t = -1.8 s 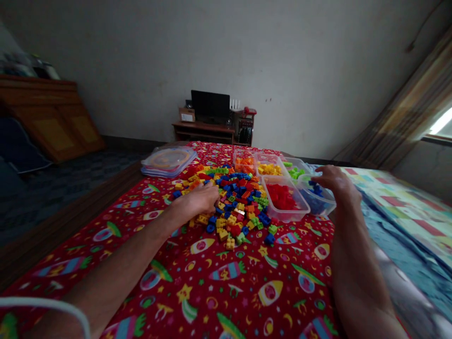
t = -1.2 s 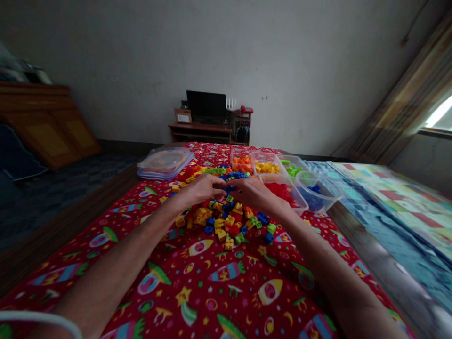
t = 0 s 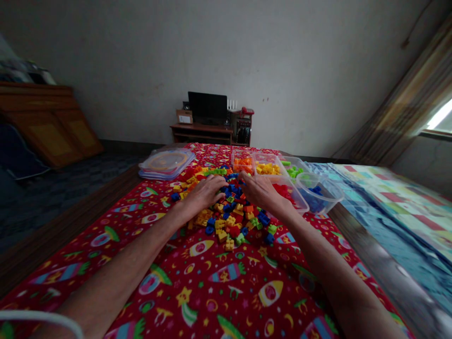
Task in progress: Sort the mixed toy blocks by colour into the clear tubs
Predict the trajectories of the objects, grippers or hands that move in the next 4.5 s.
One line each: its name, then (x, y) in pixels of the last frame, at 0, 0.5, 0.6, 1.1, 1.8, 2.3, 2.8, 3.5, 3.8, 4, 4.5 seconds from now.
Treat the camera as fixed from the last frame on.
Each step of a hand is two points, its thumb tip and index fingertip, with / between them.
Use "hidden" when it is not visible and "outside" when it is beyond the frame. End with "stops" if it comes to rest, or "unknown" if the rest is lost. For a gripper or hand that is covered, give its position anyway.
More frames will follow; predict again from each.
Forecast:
pile of mixed toy blocks: (226, 210) (226, 210) (226, 210) (226, 210) (221, 196) (227, 206) (219, 199) (225, 207) stops
left hand: (224, 194)/(226, 188) (226, 190)/(224, 182) (231, 188)/(225, 177) (234, 184)/(233, 186) (250, 231)/(256, 224) (228, 188)/(227, 189) (272, 250)/(281, 243) (227, 193)/(228, 192) (227, 194)/(230, 187) stops
right hand: (246, 185)/(241, 182) (240, 188)/(237, 184) (238, 190)/(235, 181) (278, 171)/(275, 169) (286, 167)/(282, 165) (261, 180)/(258, 181) (261, 178)/(259, 181) (259, 197)/(254, 199) (261, 195)/(258, 196) (261, 189)/(260, 194) (251, 204)/(246, 206)

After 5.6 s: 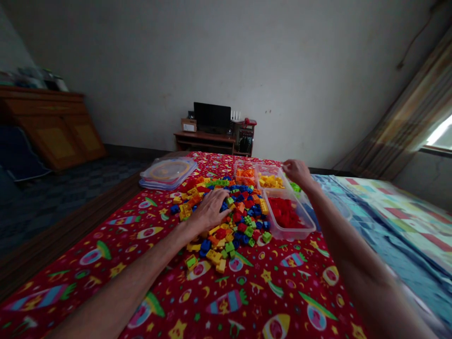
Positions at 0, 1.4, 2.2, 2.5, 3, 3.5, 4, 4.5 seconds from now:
pile of mixed toy blocks: (228, 218) (228, 218) (220, 206) (218, 204) (218, 204) (218, 204) (218, 206) (224, 213)
left hand: (230, 209)/(230, 200) (236, 210)/(239, 203) (255, 245)/(259, 242) (251, 230)/(250, 232) (241, 236)/(252, 235) (242, 236)/(252, 236) (241, 230)/(253, 227) (205, 196)/(213, 196)
right hand: (284, 167)/(283, 166) (255, 192)/(249, 194) (264, 187)/(259, 190) (254, 193)/(251, 197) (283, 184)/(277, 184) (284, 175)/(283, 174) (261, 185)/(256, 182) (196, 295)/(187, 281)

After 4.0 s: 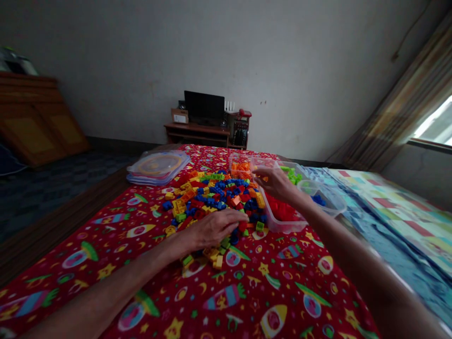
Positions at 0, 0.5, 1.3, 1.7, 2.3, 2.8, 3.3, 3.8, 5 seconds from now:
pile of mixed toy blocks: (213, 202) (220, 208) (221, 216) stops
left hand: (237, 225)/(250, 222) (199, 191)/(207, 191) (204, 199)/(211, 201) (217, 207)/(221, 203) (218, 209)/(230, 204) (225, 213)/(226, 212) (219, 214)/(223, 211) (226, 204)/(218, 193) (216, 209)/(225, 201)
right hand: (257, 179)/(253, 176) (191, 293)/(182, 279) (244, 196)/(236, 196) (232, 225)/(231, 216) (258, 190)/(260, 189) (261, 194)/(258, 197) (236, 220)/(231, 215) (228, 216)/(224, 206) (232, 211)/(222, 205)

